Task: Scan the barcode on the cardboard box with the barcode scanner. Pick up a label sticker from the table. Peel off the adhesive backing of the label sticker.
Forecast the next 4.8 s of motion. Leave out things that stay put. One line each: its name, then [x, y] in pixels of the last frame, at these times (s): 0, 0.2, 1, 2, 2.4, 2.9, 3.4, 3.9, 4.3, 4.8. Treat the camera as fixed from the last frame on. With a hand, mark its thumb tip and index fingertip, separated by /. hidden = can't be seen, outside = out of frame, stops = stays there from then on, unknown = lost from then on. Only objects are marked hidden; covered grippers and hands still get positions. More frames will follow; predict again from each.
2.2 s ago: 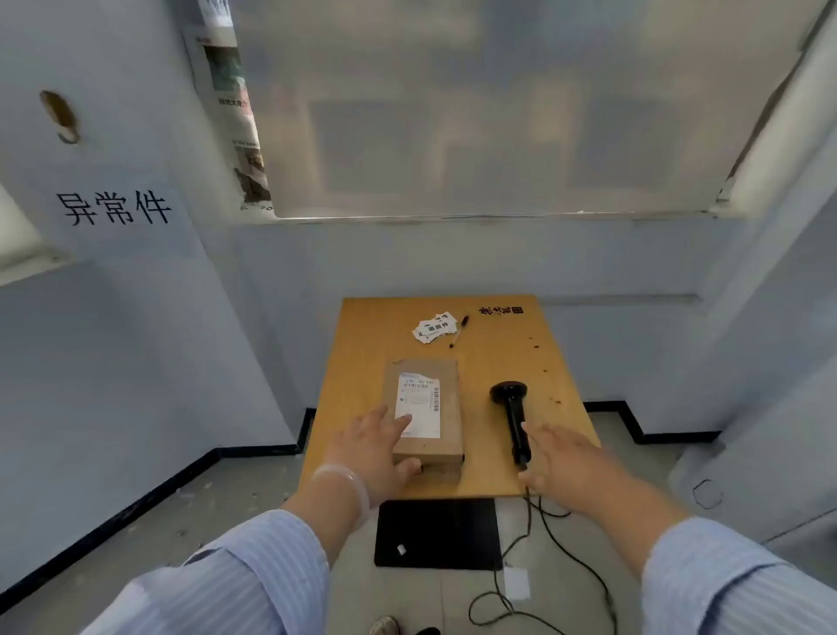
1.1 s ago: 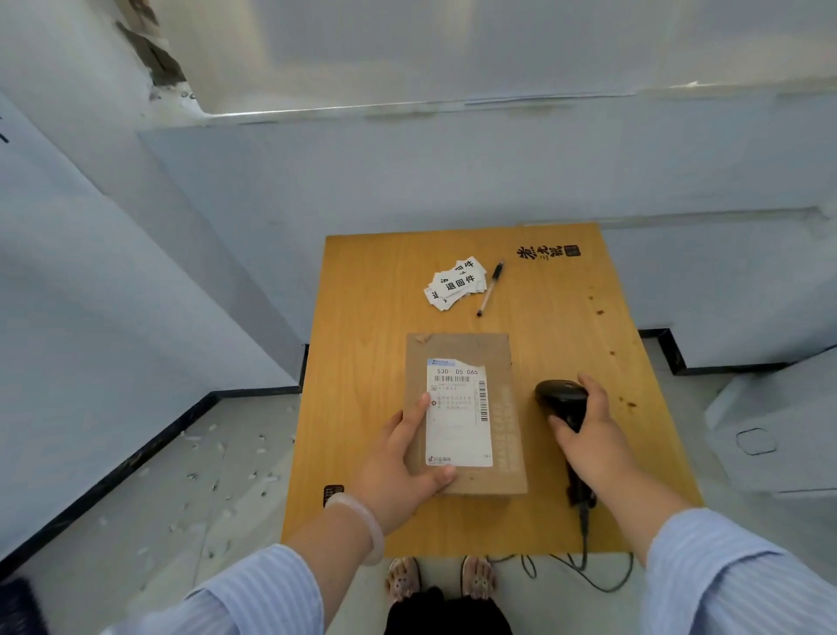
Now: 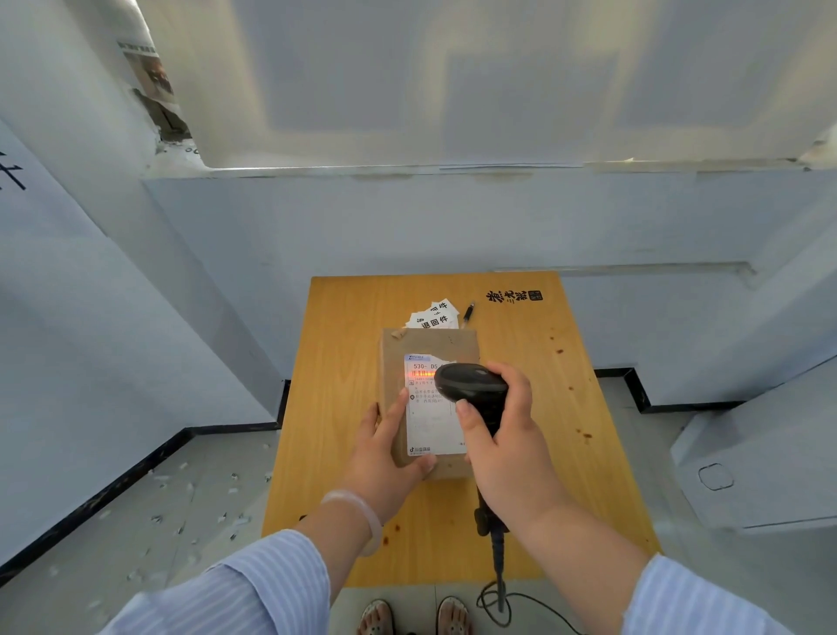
cardboard box with shipping label: [430, 401] [431, 401] [432, 439] [432, 450] stops
black barcode scanner: [481, 412] [484, 410] [522, 447] [527, 465] stops
white label sticker with black characters: hidden hidden hidden [434, 319] [434, 319] [433, 326] [427, 318] [432, 307] [445, 315] [453, 329]
left hand: [433, 455]/[402, 386] [432, 455]/[404, 385] [428, 489]/[397, 419] [388, 357]/[377, 342] [416, 323]/[417, 322] [424, 337]/[416, 326] [409, 313]/[413, 317] [415, 299]/[415, 304] [411, 311]/[416, 320] [412, 330]/[423, 336]
right hand: [462, 405]/[482, 365] [465, 403]/[484, 362] [505, 437]/[525, 400] [486, 362]/[492, 345] [453, 326]/[450, 316] [450, 325]/[448, 316] [450, 318]/[453, 307] [450, 304]/[453, 304] [470, 312]/[473, 307] [482, 322]/[482, 319]

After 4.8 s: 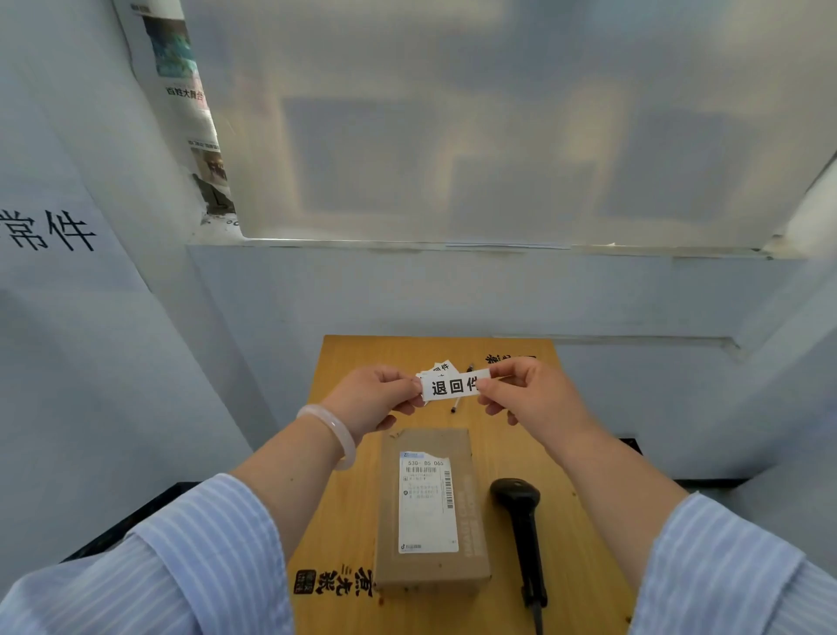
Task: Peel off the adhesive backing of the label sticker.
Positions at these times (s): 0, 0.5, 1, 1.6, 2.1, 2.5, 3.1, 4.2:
white label sticker with black characters: [454, 385] [457, 395] [460, 399] [461, 402] [459, 406] [458, 403] [457, 401] [438, 406]
left hand: [417, 384]/[427, 389] [423, 394]/[429, 399] [424, 397]/[429, 401] [428, 402]/[431, 406] [429, 407]/[428, 412] [427, 406]/[432, 409] [430, 405]/[431, 409] [435, 401]/[432, 409]
right hand: [479, 379]/[479, 376] [482, 392]/[479, 386] [485, 395]/[484, 389] [487, 398]/[483, 392] [483, 401]/[479, 394] [483, 399]/[477, 393] [483, 398]/[477, 387] [442, 392]/[439, 400]

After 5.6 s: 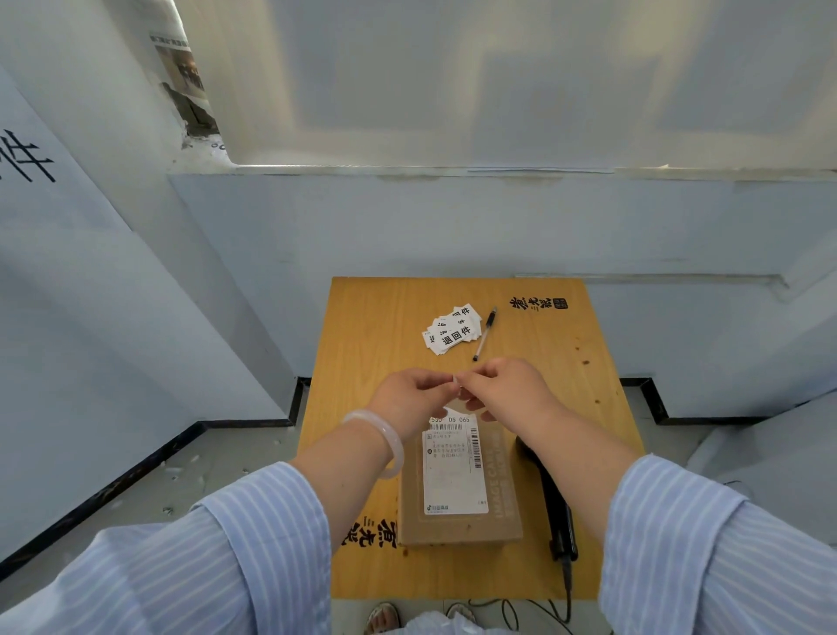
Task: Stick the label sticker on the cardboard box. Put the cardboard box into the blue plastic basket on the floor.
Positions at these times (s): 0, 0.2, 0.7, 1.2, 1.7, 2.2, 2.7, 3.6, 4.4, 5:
cardboard box with shipping label: [458, 467] [458, 467] [458, 467] [458, 467] [458, 467] [458, 467] [457, 446] [367, 339] outside hidden
white label sticker with black characters: [456, 381] [449, 377] [453, 386] [454, 391] [452, 395] [454, 395] [459, 380] [348, 247] hidden hidden
left hand: [459, 380]/[460, 379] [438, 373]/[442, 374] [432, 374]/[436, 386] [437, 379]/[426, 395] [435, 386]/[415, 392] [432, 413]/[424, 384] [457, 482]/[432, 400] [374, 386]/[312, 286] unknown
right hand: [459, 370]/[457, 380] [459, 364]/[459, 372] [475, 380]/[475, 381] [472, 381]/[478, 390] [470, 384]/[494, 390] [478, 408]/[494, 371] [461, 475]/[480, 393] [379, 381]/[386, 259] outside unknown

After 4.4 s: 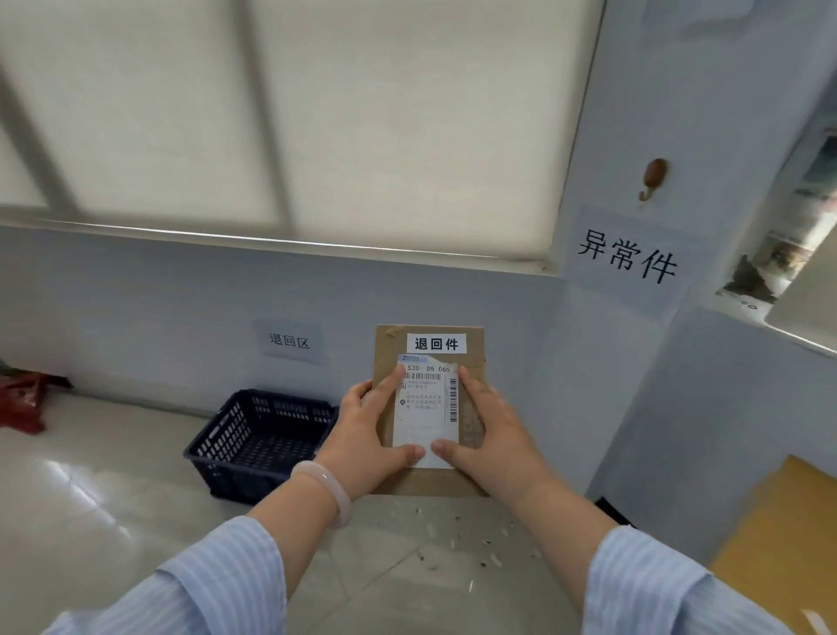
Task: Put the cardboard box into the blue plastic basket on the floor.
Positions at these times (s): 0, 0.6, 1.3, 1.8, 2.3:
cardboard box with shipping label: [430, 410] [253, 358] [198, 324] [217, 344] [257, 396]
white label sticker with black characters: [435, 343] [251, 309] [200, 289] [227, 316] [269, 374]
left hand: [423, 447]/[403, 363] [248, 386]/[227, 327] [190, 339]/[181, 301] [204, 352]/[212, 325] [248, 401]/[255, 379]
right hand: [431, 442]/[460, 361] [252, 378]/[273, 319] [191, 333]/[215, 296] [206, 353]/[235, 326] [250, 403]/[271, 382]

